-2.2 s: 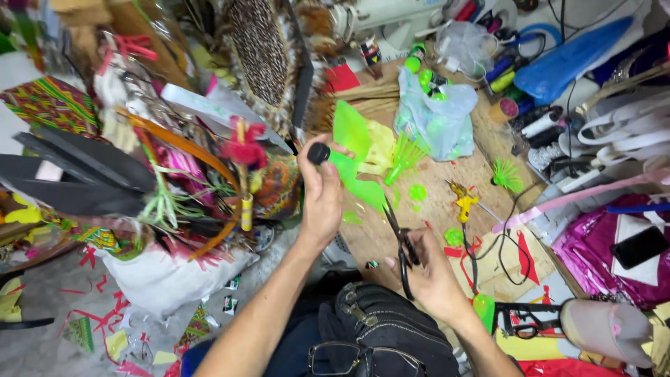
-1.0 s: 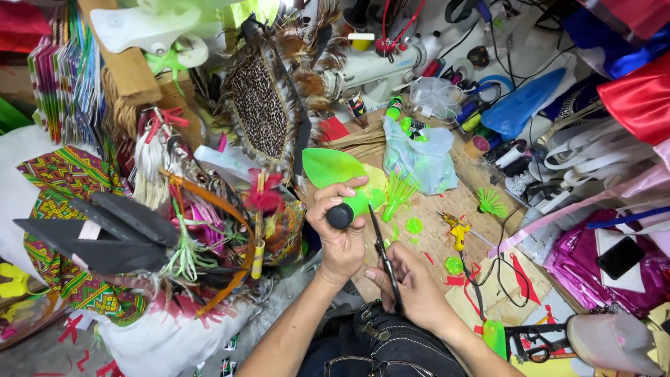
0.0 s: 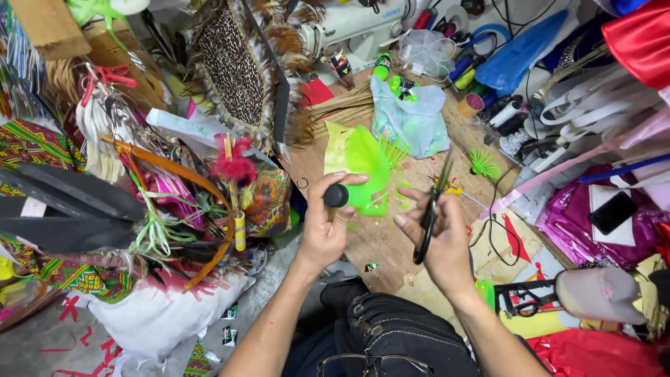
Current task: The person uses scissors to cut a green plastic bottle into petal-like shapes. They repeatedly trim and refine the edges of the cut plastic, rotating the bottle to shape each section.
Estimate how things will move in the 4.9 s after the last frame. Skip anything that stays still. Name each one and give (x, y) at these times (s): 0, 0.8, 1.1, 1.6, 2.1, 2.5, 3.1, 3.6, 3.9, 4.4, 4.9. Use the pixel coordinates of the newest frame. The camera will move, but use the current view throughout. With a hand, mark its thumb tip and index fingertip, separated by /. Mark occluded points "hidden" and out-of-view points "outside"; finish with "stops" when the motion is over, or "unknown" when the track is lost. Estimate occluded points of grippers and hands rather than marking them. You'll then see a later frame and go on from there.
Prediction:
green plastic bottle top cut into petals: (359, 183) (328, 181) (326, 178) (343, 181) (376, 216) (371, 226) (364, 239) (367, 240) (381, 236) (371, 187) (397, 203)
black scissors: (431, 209) (389, 247) (444, 229) (411, 243) (427, 274) (435, 291) (422, 307) (423, 305) (412, 302) (413, 255) (427, 257)
left hand: (353, 207)/(344, 176) (307, 198)/(289, 179) (295, 188)/(308, 166) (340, 138)/(348, 128) (414, 181)/(402, 197) (410, 203)/(386, 203) (400, 217)/(382, 225) (405, 220)/(383, 221) (421, 195)/(426, 212) (367, 178)/(374, 171) (375, 200)/(379, 192)
right hand: (397, 219)/(417, 206) (372, 249)/(390, 234) (417, 224)/(427, 221) (397, 261)/(399, 252) (415, 291)/(421, 297) (411, 305)/(426, 329) (391, 322)/(421, 349) (391, 318)/(436, 339) (394, 321)/(417, 328) (402, 273)/(413, 271) (420, 214)/(409, 199)

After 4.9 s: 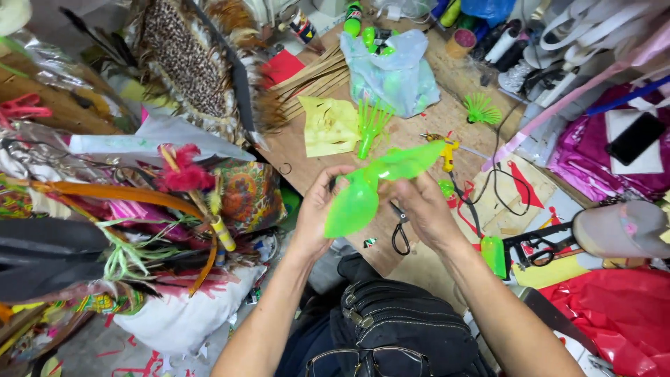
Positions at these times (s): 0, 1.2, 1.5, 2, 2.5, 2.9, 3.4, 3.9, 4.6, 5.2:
green plastic bottle top cut into petals: (372, 178) (356, 222) (355, 213) (366, 207) (358, 203) (353, 194) (353, 193) (348, 196) (352, 198) (353, 200)
left hand: (344, 181)/(350, 170) (360, 215)/(362, 205) (350, 201)/(359, 191) (349, 204)/(358, 209) (336, 188)/(342, 205) (328, 183)/(333, 202) (329, 180)/(334, 200) (324, 179)/(339, 203) (332, 183)/(338, 206) (339, 182)/(347, 202)
right hand: (397, 187)/(387, 170) (355, 204)/(376, 214) (360, 203)/(361, 198) (353, 199)/(363, 211) (344, 204)/(346, 206) (338, 205)/(337, 203) (341, 211)/(338, 212) (345, 203)/(345, 214) (363, 185)/(349, 190) (364, 178)/(355, 184)

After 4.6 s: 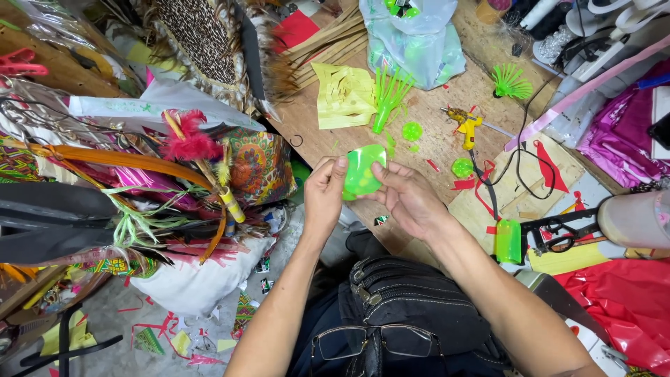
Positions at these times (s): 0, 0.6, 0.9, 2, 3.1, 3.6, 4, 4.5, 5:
green plastic bottle top cut into petals: (363, 174) (365, 176) (367, 186) (387, 161) (398, 184) (381, 189) (380, 186) (411, 153) (401, 157)
left hand: (344, 158)/(349, 182) (351, 157)/(358, 178) (328, 144)/(360, 161) (298, 162)/(362, 154) (369, 213)/(381, 210) (369, 195)/(374, 204) (364, 179)/(369, 202) (338, 178)/(328, 157) (399, 202)/(374, 154)
right hand: (376, 161)/(361, 165) (378, 153)/(367, 160) (383, 149)/(371, 157) (383, 171)/(382, 151) (392, 178)/(387, 160) (382, 192)/(372, 177) (392, 190)/(380, 178) (417, 168)/(418, 157) (408, 172)/(408, 153)

